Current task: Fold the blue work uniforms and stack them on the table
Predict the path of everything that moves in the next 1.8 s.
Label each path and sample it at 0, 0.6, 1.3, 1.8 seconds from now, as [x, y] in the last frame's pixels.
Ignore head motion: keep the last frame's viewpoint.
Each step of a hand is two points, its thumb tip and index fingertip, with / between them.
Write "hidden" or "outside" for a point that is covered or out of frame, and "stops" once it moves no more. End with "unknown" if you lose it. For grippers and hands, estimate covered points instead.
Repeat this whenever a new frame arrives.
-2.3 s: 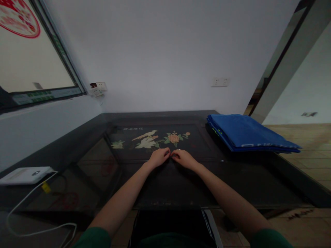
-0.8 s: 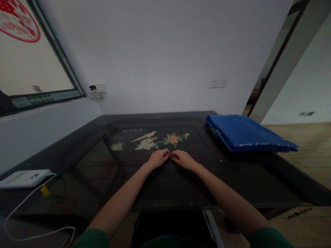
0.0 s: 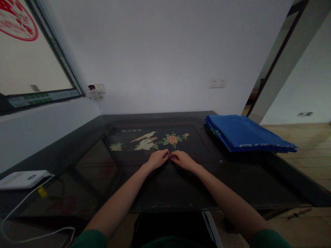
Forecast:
right hand: [173, 159]/[170, 158] [173, 160]/[170, 158] [249, 129]/[250, 129] unknown

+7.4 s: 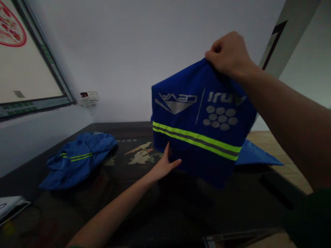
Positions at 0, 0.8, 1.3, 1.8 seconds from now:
dark blue uniform with Anji logo: [199, 121] [166, 114] [164, 117] [164, 127]
right hand: [207, 57]/[207, 63] [208, 60]/[213, 68] [210, 67]/[218, 76] [212, 56]/[219, 68]

